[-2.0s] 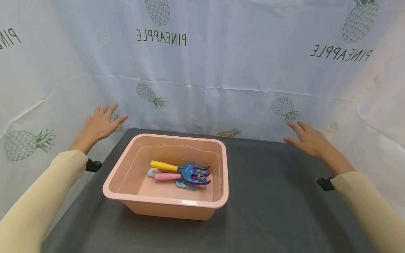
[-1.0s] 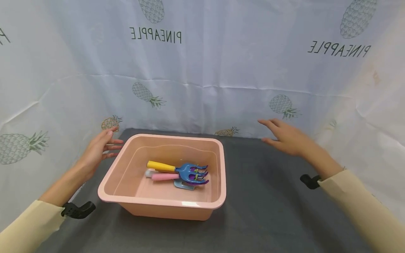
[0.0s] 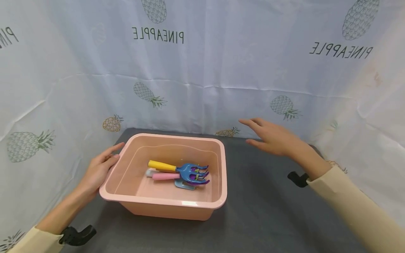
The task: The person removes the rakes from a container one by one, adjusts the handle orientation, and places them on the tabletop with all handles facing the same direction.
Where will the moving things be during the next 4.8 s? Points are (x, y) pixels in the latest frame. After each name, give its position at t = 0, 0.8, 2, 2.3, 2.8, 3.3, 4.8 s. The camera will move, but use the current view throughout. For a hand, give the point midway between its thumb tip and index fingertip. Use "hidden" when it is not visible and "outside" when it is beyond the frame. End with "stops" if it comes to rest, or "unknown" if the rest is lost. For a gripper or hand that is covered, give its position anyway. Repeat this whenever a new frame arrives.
left hand: (118, 149) (120, 149) (123, 143) stops
right hand: (243, 132) (223, 130) (188, 134) (184, 135) (172, 138) (163, 143) (153, 163)

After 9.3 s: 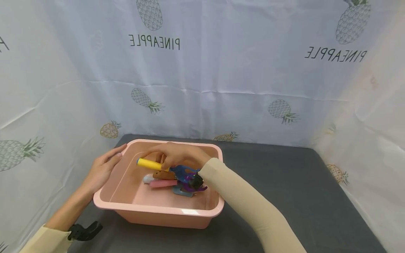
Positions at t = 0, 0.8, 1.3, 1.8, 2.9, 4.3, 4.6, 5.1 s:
blue rake with yellow handle: (172, 169) (172, 169) (170, 165) (170, 161) (184, 144) (234, 142) (241, 143) (251, 149)
right hand: (150, 165) (149, 166) (147, 160) (147, 154) (162, 136) (214, 133) (224, 136) (236, 142)

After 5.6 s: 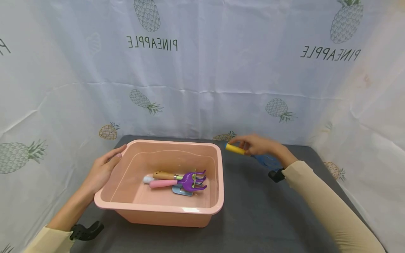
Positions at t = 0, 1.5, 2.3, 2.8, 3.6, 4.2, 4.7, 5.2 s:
blue rake with yellow handle: (251, 154) (247, 166) (249, 164) stops
right hand: (237, 150) (236, 164) (240, 161) (240, 160) (239, 161) (236, 146) (212, 137) (171, 151)

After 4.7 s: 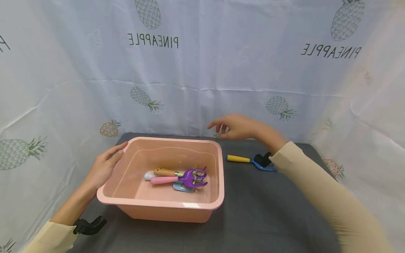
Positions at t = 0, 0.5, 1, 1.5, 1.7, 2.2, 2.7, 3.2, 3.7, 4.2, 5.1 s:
purple rake with pink handle: (179, 179) (179, 179) (179, 179) (179, 179) (179, 179) (178, 179) (178, 179) (177, 180) (175, 178) (175, 172) (172, 169)
right hand: (213, 134) (173, 148) (162, 168) (160, 176) (161, 178) (158, 181) (164, 181) (167, 181) (168, 178) (168, 174) (156, 170)

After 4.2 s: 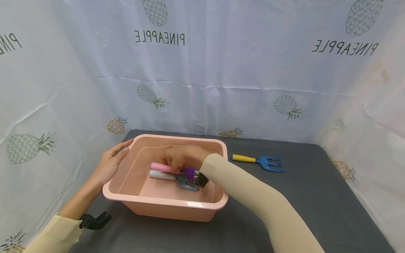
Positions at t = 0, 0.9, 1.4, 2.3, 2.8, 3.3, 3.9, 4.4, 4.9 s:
purple rake with pink handle: (180, 171) (177, 168) (176, 164) (176, 161) (180, 155) (188, 148) (205, 143) (229, 140) (250, 142)
right hand: (173, 172) (161, 168) (158, 162) (156, 158) (159, 153) (164, 145) (180, 138) (203, 136) (226, 136)

